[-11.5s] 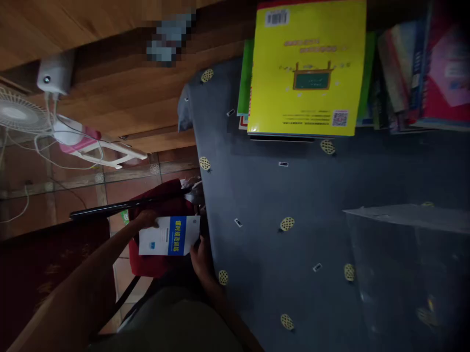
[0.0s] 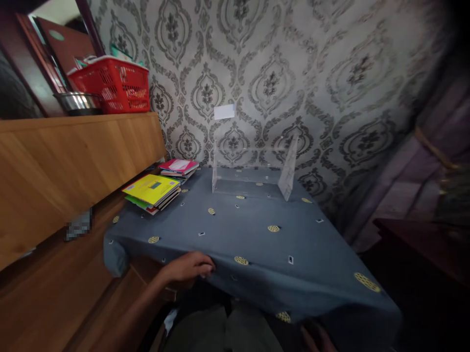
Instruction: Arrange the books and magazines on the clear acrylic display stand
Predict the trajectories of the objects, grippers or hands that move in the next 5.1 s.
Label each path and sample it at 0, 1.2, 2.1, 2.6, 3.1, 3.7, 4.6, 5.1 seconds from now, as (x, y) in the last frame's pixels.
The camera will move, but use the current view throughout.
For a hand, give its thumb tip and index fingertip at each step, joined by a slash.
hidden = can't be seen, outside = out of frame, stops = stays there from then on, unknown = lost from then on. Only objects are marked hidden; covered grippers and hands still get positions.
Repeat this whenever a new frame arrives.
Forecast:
yellow workbook with red edge: (151, 188) (151, 188) (151, 188) (156, 186) (172, 191) (221, 217) (221, 225) (223, 225)
left hand: (210, 271)/(214, 275) (160, 223)/(166, 221) (157, 203)/(156, 194) (157, 197)/(157, 194) (191, 198)/(187, 202) (243, 234)/(243, 222) (211, 205)/(211, 199) (212, 205)/(212, 199)

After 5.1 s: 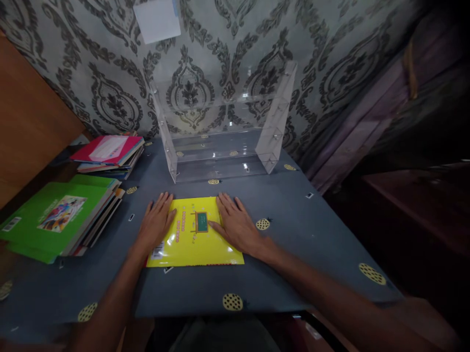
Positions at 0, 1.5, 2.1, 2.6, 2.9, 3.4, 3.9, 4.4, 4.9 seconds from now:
yellow workbook with red edge: (195, 231) (195, 228) (191, 220) (202, 234) (207, 237) (206, 237) (206, 241) (204, 244) (201, 239)
left hand: (173, 210)/(173, 197) (191, 234)/(188, 213) (196, 241)/(196, 248) (178, 213)/(181, 217) (174, 222)/(171, 223) (173, 215)/(175, 205) (166, 218)/(173, 204) (168, 218)/(173, 205) (208, 213)/(209, 201)
right hand: (207, 221)/(214, 199) (216, 215)/(214, 200) (220, 206)/(214, 209) (237, 191)/(215, 199) (222, 213)/(214, 208) (222, 205)/(221, 203) (170, 232)/(167, 214) (209, 210)/(209, 193) (221, 197)/(212, 188)

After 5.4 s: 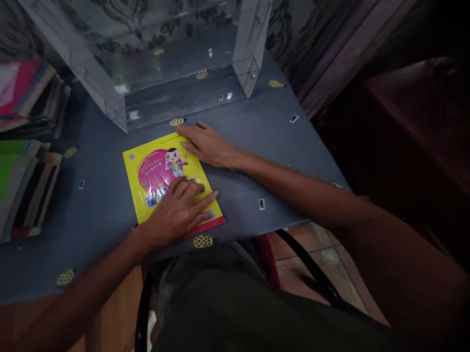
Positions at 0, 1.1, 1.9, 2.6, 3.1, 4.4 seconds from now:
yellow workbook with red edge: (170, 184) (167, 192) (161, 191) (168, 191) (176, 194) (171, 186)
left hand: (208, 212)/(219, 195) (126, 185)/(145, 175) unknown
right hand: (181, 142)/(172, 130) (139, 177)/(129, 172) (158, 235)/(133, 247) (157, 237)/(141, 229) (156, 168)/(153, 148) (184, 138)/(171, 127)

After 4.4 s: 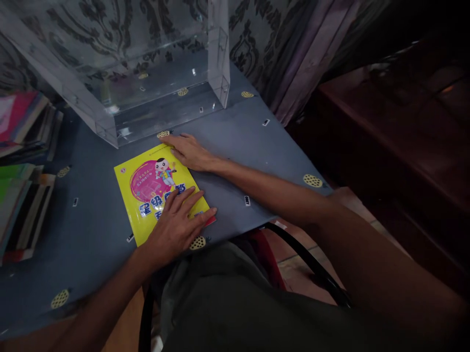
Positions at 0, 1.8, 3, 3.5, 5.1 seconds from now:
yellow workbook with red edge: (162, 194) (143, 197) (131, 201) (135, 203) (132, 192)
left hand: (201, 222)/(216, 211) (99, 179)/(99, 178) (136, 199)/(135, 178) (143, 194)/(146, 196) (46, 153)/(108, 151)
right hand: (172, 149)/(159, 140) (146, 190)/(142, 189) (144, 200)/(142, 186) (146, 201)/(155, 180) (130, 173)/(138, 166)

